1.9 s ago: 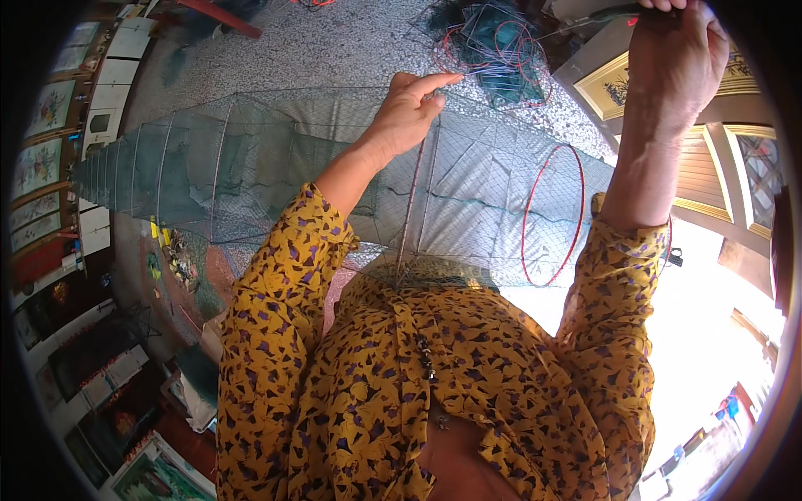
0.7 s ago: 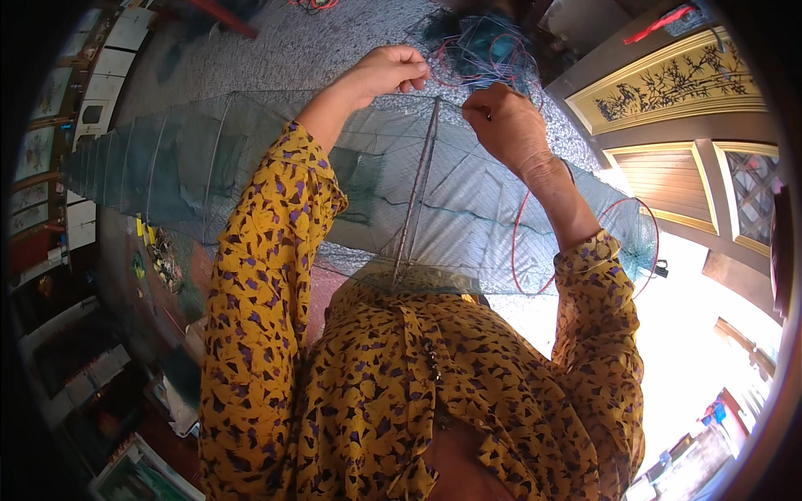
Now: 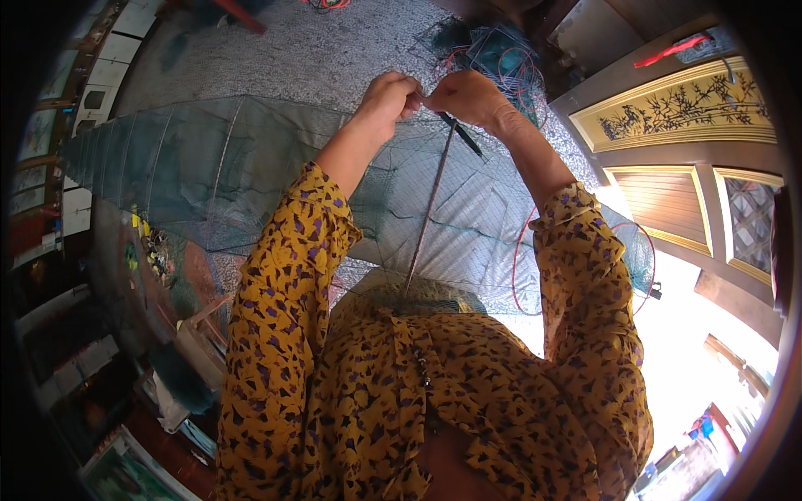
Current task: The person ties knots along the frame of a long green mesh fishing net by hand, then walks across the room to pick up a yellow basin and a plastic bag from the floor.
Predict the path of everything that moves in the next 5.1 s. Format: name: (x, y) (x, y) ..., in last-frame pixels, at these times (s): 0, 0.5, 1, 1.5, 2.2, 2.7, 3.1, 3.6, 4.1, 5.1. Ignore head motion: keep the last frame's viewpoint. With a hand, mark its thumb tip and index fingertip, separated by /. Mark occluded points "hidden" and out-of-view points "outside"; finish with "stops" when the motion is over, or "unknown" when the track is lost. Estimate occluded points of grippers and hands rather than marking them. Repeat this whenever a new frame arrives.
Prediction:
netting needle with dark green twine: (460, 133) (439, 99) (483, 14) (716, 81) (424, 88) (412, 93) (430, 93) (385, 102) (429, 109) (502, 126)
long green mesh fishing net: (382, 194) (378, 191) (373, 202) (382, 202) (358, 198) (357, 199) (360, 199) (356, 199) (394, 197) (417, 208)
left hand: (411, 79)/(419, 88) (430, 88)/(434, 92) (439, 103)/(440, 111) (459, 98)/(462, 104) (369, 111)/(373, 117) (359, 108)/(363, 116) (369, 111)/(373, 119) (366, 114)/(367, 115) (441, 80)/(446, 88) (449, 129)/(450, 137)
right hand: (427, 102)/(436, 103) (411, 51)/(419, 51) outside unknown

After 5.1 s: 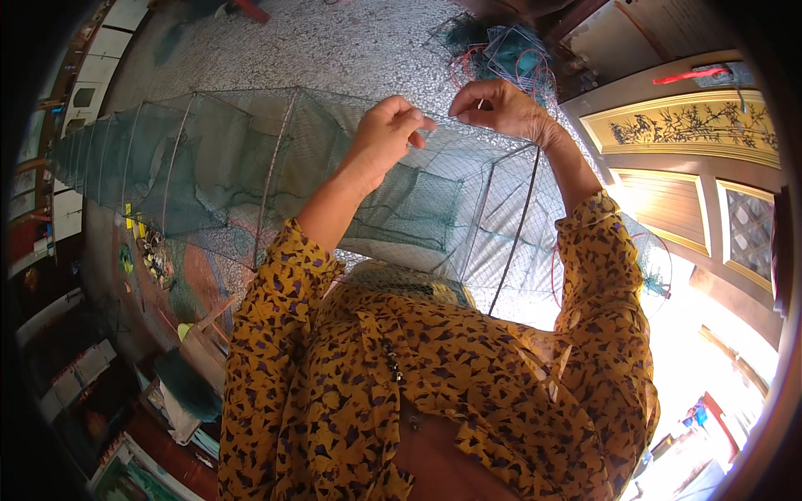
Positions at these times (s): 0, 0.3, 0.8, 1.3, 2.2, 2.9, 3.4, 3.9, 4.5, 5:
netting needle with dark green twine: (476, 108) (433, 121) (557, 0) (415, 91) (353, 105) outside (384, 79) (336, 92) (421, 20) (405, 85)
long green mesh fishing net: (388, 194) (380, 193) (371, 201) (352, 192) (357, 191) (355, 184) (345, 180) (348, 173) (317, 180) (335, 178)
left hand: (420, 113)/(421, 121) (398, 115)/(400, 121) (430, 115)/(431, 116) (347, 102)/(351, 109) (369, 105)/(374, 99) (319, 84)/(330, 89) (330, 100)/(337, 109) (337, 90)/(343, 97) (342, 54)/(353, 65) (335, 89)/(334, 83)
right hand: (460, 117)/(456, 114) (421, 133)/(420, 124) outside (406, 98)/(401, 96) (328, 86)/(328, 88) outside (371, 92)/(366, 89) (327, 101)/(334, 92) unknown

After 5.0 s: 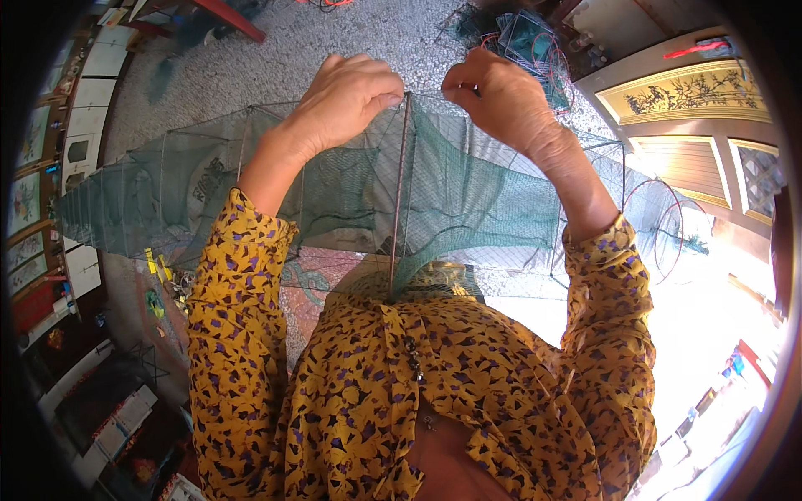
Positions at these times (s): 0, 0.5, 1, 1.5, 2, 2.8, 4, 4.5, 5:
netting needle with dark green twine: (469, 89) (428, 106) (402, 106) (381, 106) outside (472, 92) hidden hidden hidden
long green mesh fishing net: (407, 194) (395, 202) (389, 206) (387, 209) (386, 203) (383, 199) (365, 205) (380, 202) (370, 201)
left hand: (392, 98)/(389, 92) (377, 110)/(378, 112) (379, 116)/(382, 115) (380, 119)/(380, 116) (380, 109)/(381, 92) (369, 150)/(371, 146) (354, 145)/(360, 133) (383, 130)/(372, 98) (360, 128)/(364, 127)
right hand: (454, 90)/(452, 86) (425, 108)/(424, 102) (383, 112)/(390, 103) (336, 92)/(347, 94) unknown

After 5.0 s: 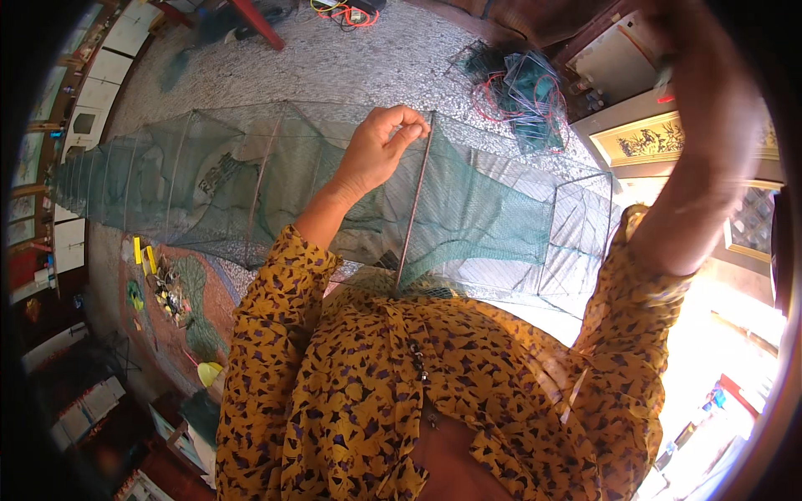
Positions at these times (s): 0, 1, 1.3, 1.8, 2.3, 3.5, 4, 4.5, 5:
netting needle with dark green twine: hidden (446, 136) (465, 108) outside hidden (452, 149) (507, 141) (681, 139) (486, 141)
left hand: (416, 132)/(420, 132) (415, 150)/(421, 142) (410, 150)/(417, 144) (428, 144)/(415, 120) (428, 144)/(436, 140) (414, 162)/(422, 159) (406, 159)/(407, 159) (432, 161)/(426, 129) (409, 171)/(414, 168)

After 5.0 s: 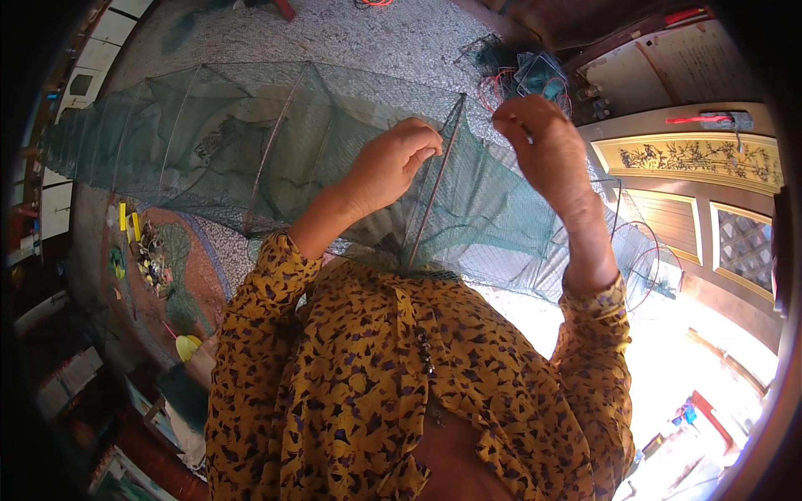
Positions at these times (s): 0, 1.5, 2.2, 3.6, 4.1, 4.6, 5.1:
netting needle with dark green twine: (521, 133) hidden (522, 71) (403, 92) (430, 114) (452, 135) (472, 154)
left hand: (433, 150)/(437, 148) (443, 146)/(437, 131) (435, 144)/(444, 143) (432, 153)/(430, 150) (459, 159)/(460, 129) (432, 160)/(434, 160) (435, 160)/(440, 155)
right hand: (509, 122)/(505, 119) (389, 10)/(386, 22) (541, 86)/(536, 76) (387, 93)/(393, 87) (740, 103)/(706, 81) (497, 153)/(492, 152) (461, 145)/(463, 137)

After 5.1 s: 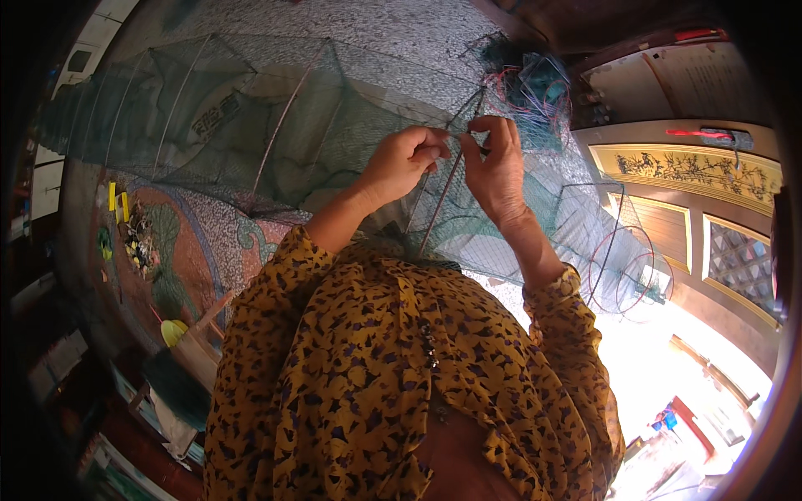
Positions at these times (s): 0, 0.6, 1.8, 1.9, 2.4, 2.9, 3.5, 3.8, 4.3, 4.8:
netting needle with dark green twine: (479, 148) hidden (544, 168) (525, 177) (479, 154) (477, 152) (538, 173) (606, 203) (492, 163) (491, 174)
left hand: (440, 151)/(446, 147) (437, 152)/(438, 145) (451, 167)/(455, 166) (449, 169)/(453, 168) (439, 155)/(445, 154) (444, 156)/(453, 159) (457, 167)/(456, 140) (469, 172)/(480, 146) (442, 171)/(445, 170) (439, 166)/(447, 165)
right hand: (469, 138)/(471, 129) (436, 138)/(437, 123) (525, 155)/(523, 148) (514, 164)/(511, 159) (494, 157)/(487, 153) (467, 148)/(476, 136) (461, 69)/(464, 65) (644, 186)/(632, 174) (503, 168)/(499, 164) (479, 167)/(480, 162)

